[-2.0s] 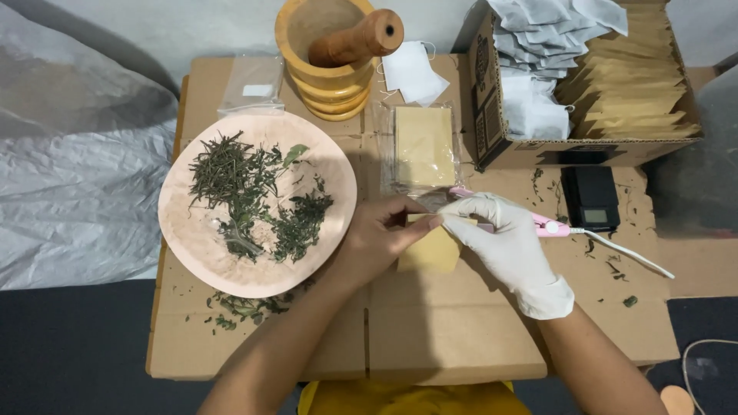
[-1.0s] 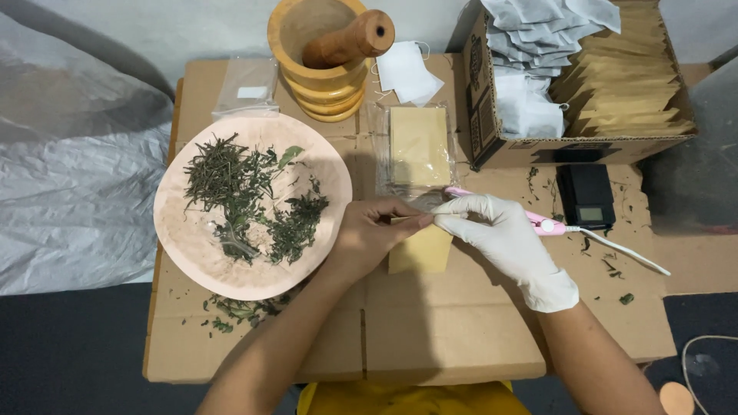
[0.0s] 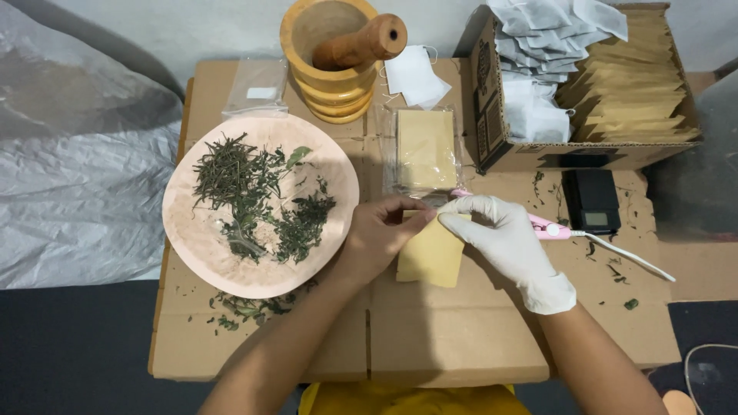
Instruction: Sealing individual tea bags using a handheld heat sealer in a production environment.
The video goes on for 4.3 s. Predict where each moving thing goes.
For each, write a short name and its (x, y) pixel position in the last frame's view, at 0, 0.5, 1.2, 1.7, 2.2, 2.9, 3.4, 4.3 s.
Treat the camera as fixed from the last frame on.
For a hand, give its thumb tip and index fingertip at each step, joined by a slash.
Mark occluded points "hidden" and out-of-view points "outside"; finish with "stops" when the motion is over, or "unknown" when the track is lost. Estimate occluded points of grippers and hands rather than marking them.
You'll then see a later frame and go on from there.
brown kraft paper pouch: (431, 250) (432, 243) (421, 224) (441, 220) (404, 207) (406, 216) (413, 223) (414, 227)
pink handheld heat sealer: (534, 226) (534, 226) (534, 226) (534, 226) (499, 231) (485, 205) (458, 202) (456, 211)
left hand: (431, 215)/(429, 207) (428, 203)/(424, 203) (411, 197)/(406, 194) (428, 208)/(421, 193) (383, 184)/(386, 192) (392, 189)/(393, 193) (409, 193)/(405, 185) (406, 192)/(403, 189)
right hand: (438, 220)/(441, 208) (451, 205)/(457, 199) (449, 204)/(451, 194) (472, 202)/(459, 213) (453, 237)/(471, 181) (472, 219)/(481, 178) (444, 216)/(454, 198) (442, 227)/(454, 212)

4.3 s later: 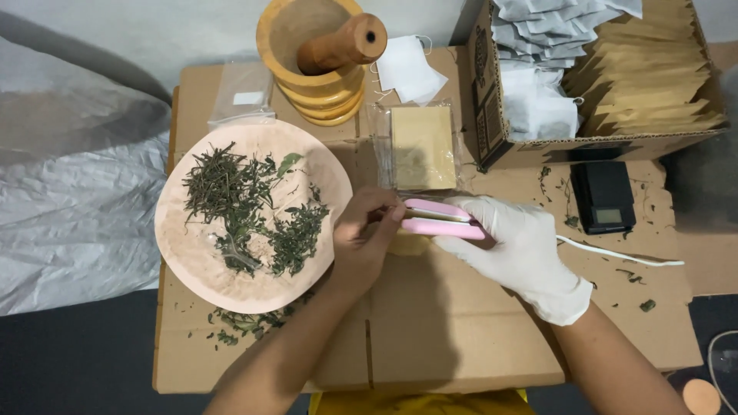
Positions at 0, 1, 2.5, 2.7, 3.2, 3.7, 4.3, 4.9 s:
brown kraft paper pouch: (411, 240) (409, 232) (398, 219) (421, 178) (385, 196) (397, 187) (391, 173) (394, 170)
pink handheld heat sealer: (454, 224) (457, 220) (450, 232) (490, 203) (445, 219) (477, 196) (457, 220) (454, 211)
left hand: (401, 204)/(398, 200) (391, 203)/(387, 203) (410, 228)/(413, 213) (412, 258)/(412, 247) (436, 224)/(439, 257) (433, 231)/(438, 251) (426, 214)/(433, 243) (424, 224)/(425, 257)
right hand: (443, 236)/(454, 220) (427, 228)/(437, 208) (432, 244)/(446, 230) (463, 210)/(468, 195) (425, 217)/(420, 228) (470, 196)/(463, 202) (438, 224)/(436, 229) (451, 213)/(449, 230)

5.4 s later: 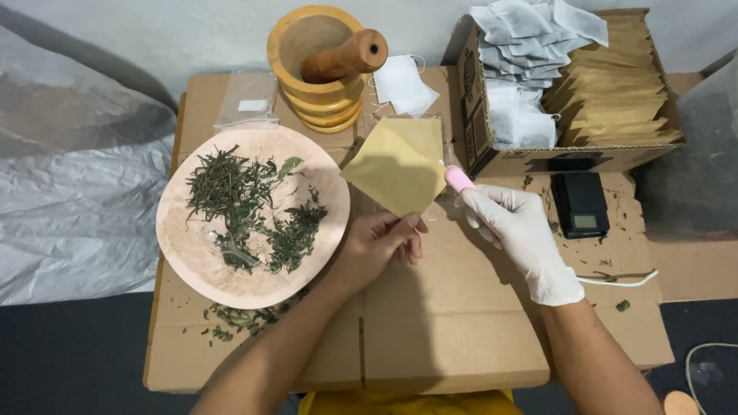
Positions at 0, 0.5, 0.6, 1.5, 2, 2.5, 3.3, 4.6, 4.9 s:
brown kraft paper pouch: (394, 172) (391, 175) (389, 175) (396, 168) (380, 190) (391, 203) (406, 223) (379, 212) (393, 192)
pink handheld heat sealer: (467, 191) (463, 192) (460, 193) (466, 203) (445, 208) (459, 186) (450, 215) (460, 222) (474, 208)
left hand: (415, 217)/(424, 240) (419, 216)/(427, 236) (417, 215)/(427, 235) (417, 216)/(416, 222) (408, 212)/(409, 214) (400, 240)/(406, 234) (401, 208)/(394, 194) (369, 183)/(367, 181) (388, 202)/(374, 168)
right hand: (464, 196)/(463, 215) (455, 197)/(450, 214) (451, 199)/(445, 214) (444, 206)/(461, 197) (430, 205)/(449, 195) (446, 194)/(467, 178) (427, 228)/(441, 197) (424, 223)/(433, 200) (446, 211)/(451, 190)

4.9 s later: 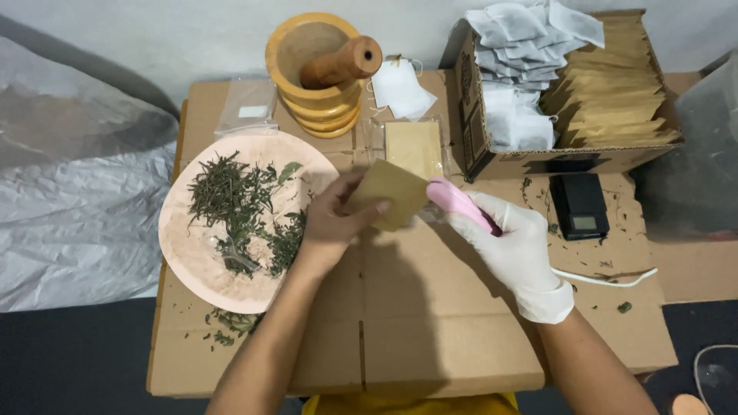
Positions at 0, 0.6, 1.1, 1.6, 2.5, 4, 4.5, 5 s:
brown kraft paper pouch: (389, 195) (374, 170) (351, 179) (381, 180) (389, 187) (383, 187) (385, 185) (392, 185)
pink handheld heat sealer: (468, 210) (448, 215) (445, 211) (446, 206) (462, 198) (441, 211) (438, 213) (446, 203)
left hand: (384, 205)/(370, 172) (368, 174)/(352, 162) (383, 190)/(394, 200) (410, 215)/(406, 228) (415, 222)/(409, 230) (418, 216)/(413, 230) (417, 218)/(413, 225) (416, 225)/(412, 231)
right hand: (440, 214)/(445, 192) (428, 227)/(435, 205) (431, 222)/(434, 205) (442, 216)/(437, 213) (462, 206)/(454, 209) (434, 219)/(431, 224) (432, 223)/(430, 226) (441, 215)/(437, 211)

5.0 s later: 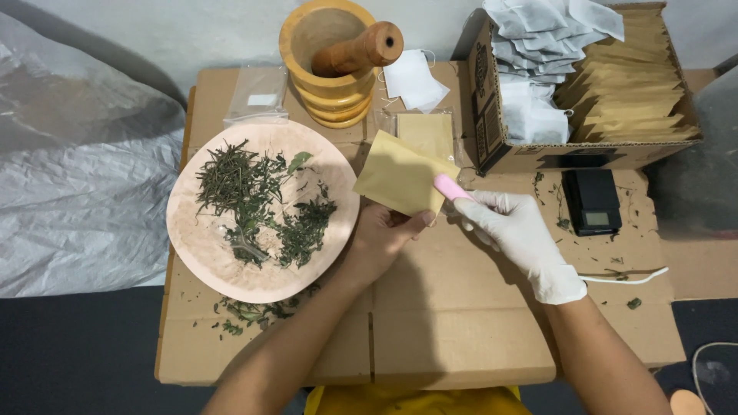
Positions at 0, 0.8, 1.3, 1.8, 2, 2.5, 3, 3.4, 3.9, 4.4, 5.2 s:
brown kraft paper pouch: (405, 178) (393, 169) (380, 169) (453, 200) (531, 167) (644, 100) (645, 92) (633, 114) (630, 118) (617, 118) hidden
pink handheld heat sealer: (459, 196) (479, 178) (439, 231) (469, 238) stops
left hand: (428, 218)/(423, 224) (420, 215)/(411, 214) (420, 204)/(411, 191) (458, 235)/(453, 216) (486, 190)/(491, 163) (611, 115)/(622, 94) (610, 105)/(627, 88) (595, 118)/(601, 124) (577, 117)/(589, 131) (576, 131)/(586, 135) (416, 170)/(426, 157)
right hand: (454, 208)/(449, 204) (463, 187)/(462, 192) (420, 259)/(428, 202) (483, 208)/(480, 192) (565, 172)/(561, 155) (690, 102)/(677, 95) (695, 101)/(681, 85) (684, 115)/(656, 102) (673, 114)/(670, 137) (659, 103)/(643, 115) (538, 83)/(544, 89)

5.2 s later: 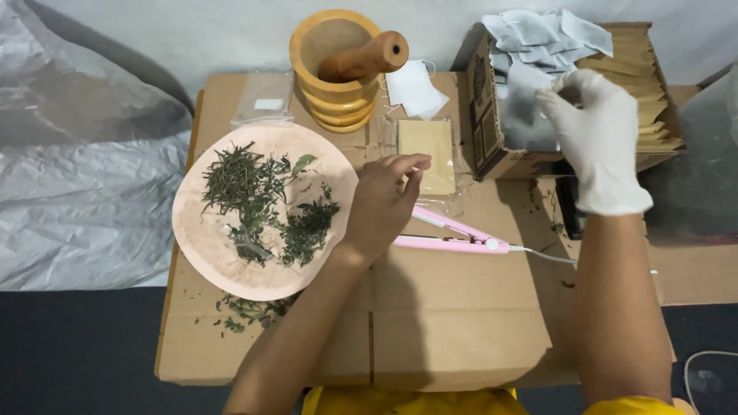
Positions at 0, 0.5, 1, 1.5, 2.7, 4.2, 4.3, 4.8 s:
pink handheld heat sealer: (450, 235) (450, 235) (446, 233) (456, 183) (444, 215) (442, 223) stops
white filled tea bag: (526, 92) (410, 231) (391, 194) (401, 196) (404, 219) (419, 218) (419, 218) hidden
left hand: (419, 174)/(429, 162) (406, 218)/(428, 205) (381, 189)/(378, 181) (400, 203)/(392, 174) (421, 223)/(429, 204) (422, 224)/(429, 211) stops
right hand: (535, 94)/(542, 100) (423, 219)/(419, 209) (437, 255)/(444, 213) (450, 194)/(441, 161) (433, 225)/(448, 209) (434, 231)/(448, 219) stops

